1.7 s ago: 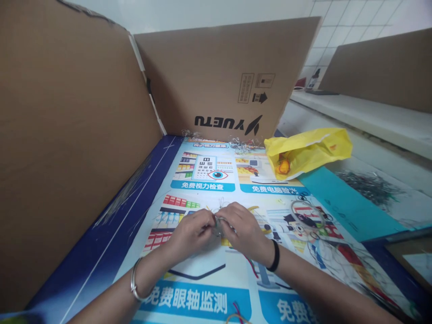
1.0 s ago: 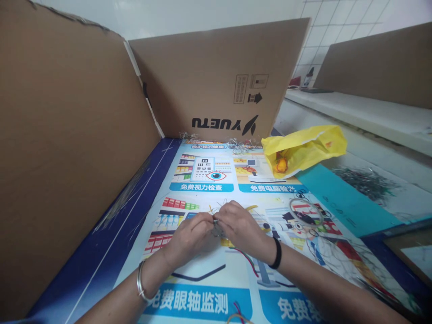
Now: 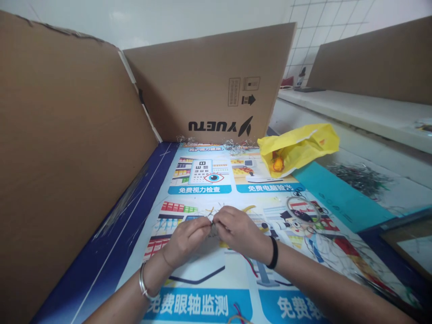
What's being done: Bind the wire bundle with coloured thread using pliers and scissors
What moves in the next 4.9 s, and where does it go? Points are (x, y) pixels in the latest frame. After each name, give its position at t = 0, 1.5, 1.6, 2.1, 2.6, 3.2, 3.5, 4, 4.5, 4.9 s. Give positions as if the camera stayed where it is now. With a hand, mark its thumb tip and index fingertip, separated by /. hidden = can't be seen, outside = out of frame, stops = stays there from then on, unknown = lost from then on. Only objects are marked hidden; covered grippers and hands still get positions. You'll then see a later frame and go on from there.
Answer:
silver wire bundle with green binding: (214, 228) (212, 226) (212, 226) (212, 223) (209, 232) (205, 235) (204, 233) (206, 228) (207, 231) (208, 232)
left hand: (205, 232)/(213, 231) (205, 225)/(209, 229) (205, 225)/(210, 229) (206, 222)/(207, 220) (209, 221)/(207, 218) (197, 230)/(198, 230) (195, 241)/(196, 242) (198, 243)/(200, 248) stops
right hand: (219, 222)/(214, 228) (218, 222)/(213, 226) (218, 222)/(213, 226) (217, 224)/(216, 227) (215, 225)/(215, 231) (217, 232)/(211, 236) (216, 236)/(209, 235) (222, 232)/(215, 233) (219, 229)/(221, 233) (219, 228)/(218, 234)

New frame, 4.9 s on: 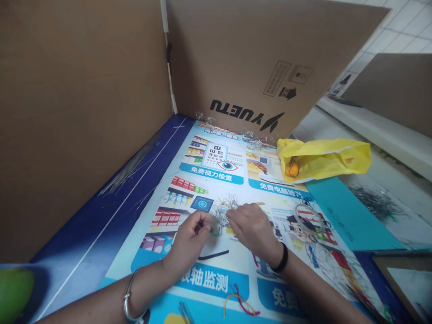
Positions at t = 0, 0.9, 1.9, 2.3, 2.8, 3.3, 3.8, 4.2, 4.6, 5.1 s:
left hand: (210, 226)/(211, 228) (208, 217)/(208, 216) (215, 211)/(213, 210) (217, 210)/(213, 209) (213, 206)/(210, 204) (216, 209)/(211, 207) (222, 211)/(217, 209) (224, 210)/(218, 209) (224, 209)/(218, 210) (221, 209)/(218, 209)

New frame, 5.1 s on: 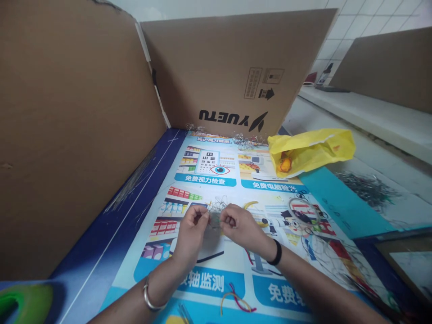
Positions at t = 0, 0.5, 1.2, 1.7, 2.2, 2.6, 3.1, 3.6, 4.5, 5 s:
left hand: (209, 212)/(208, 213) (207, 214)/(206, 215) (209, 220)/(211, 211) (209, 213)/(205, 208) (211, 213)/(207, 209) (212, 216)/(211, 211) (209, 222)/(214, 213) (202, 223)/(215, 218) (210, 221)/(211, 214) (210, 217)/(211, 214)
right hand: (225, 224)/(223, 225) (221, 221)/(220, 223) (222, 214)/(225, 216) (226, 212)/(226, 213) (226, 218)/(220, 220) (223, 220)/(218, 223) (222, 220)/(217, 224) (217, 219)/(214, 226) (217, 223)/(208, 226) (220, 220)/(212, 222)

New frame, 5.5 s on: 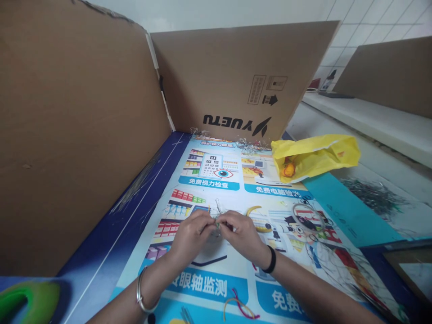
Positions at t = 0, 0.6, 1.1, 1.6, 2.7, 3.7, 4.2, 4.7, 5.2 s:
right hand: (223, 224)/(215, 227) (223, 223)/(215, 226) (222, 223)/(215, 226) (222, 221)/(218, 221) (223, 222)/(220, 220) (223, 225)/(215, 220) (221, 225)/(219, 229) (220, 229)/(218, 234) (222, 233)/(217, 236)

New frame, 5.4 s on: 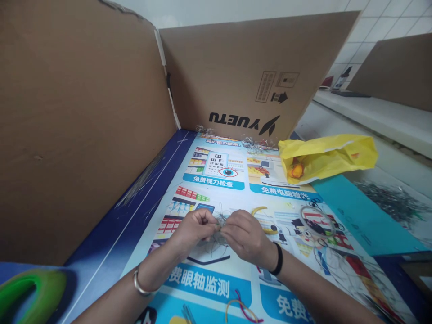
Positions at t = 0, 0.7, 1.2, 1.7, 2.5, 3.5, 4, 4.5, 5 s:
silver wire bundle with green binding: (219, 228) (223, 233) (225, 232) (226, 231) (225, 230) (224, 230) (223, 233) (220, 239) (219, 237)
left hand: (220, 227)/(213, 227) (214, 226)/(218, 232) (216, 237)/(225, 239) (216, 239)/(223, 238) (216, 240)/(224, 237) (216, 231)/(218, 239) (218, 226)/(217, 232) (218, 225)/(217, 233) (221, 227)/(218, 231)
right hand: (227, 232)/(221, 235) (226, 223)/(219, 224) (227, 227)/(220, 226) (232, 227)/(227, 228) (228, 227)/(223, 231) (231, 224)/(231, 228) (234, 228)/(231, 233) (233, 231)/(230, 237) (228, 230)/(225, 236)

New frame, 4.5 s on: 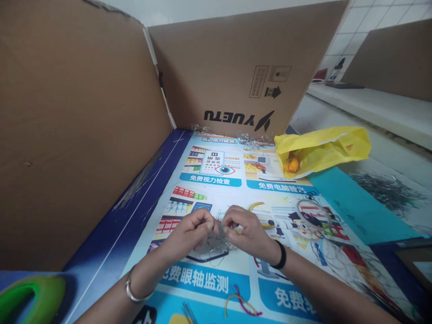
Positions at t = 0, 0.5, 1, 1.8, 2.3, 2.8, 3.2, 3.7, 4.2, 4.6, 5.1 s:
silver wire bundle with green binding: (217, 236) (216, 234) (216, 235) (216, 236) (214, 238) (216, 240) (214, 241) (212, 242) (214, 240) (214, 242) (214, 244)
left hand: (214, 222)/(214, 231) (217, 224)/(214, 229) (211, 233)/(216, 237) (208, 233)/(215, 238) (212, 232)/(211, 233) (215, 236)/(213, 237) (216, 234)/(209, 234) (216, 232)/(208, 233) (215, 234)/(210, 235) stops
right hand: (229, 228)/(226, 233) (224, 227)/(222, 233) (224, 239)/(219, 240) (223, 236)/(218, 236) (220, 229)/(216, 231) (220, 230)/(218, 237) (221, 231)/(220, 239) (219, 236)/(216, 242) (215, 232)/(218, 236) (213, 235)/(219, 238) (217, 237)/(219, 239)

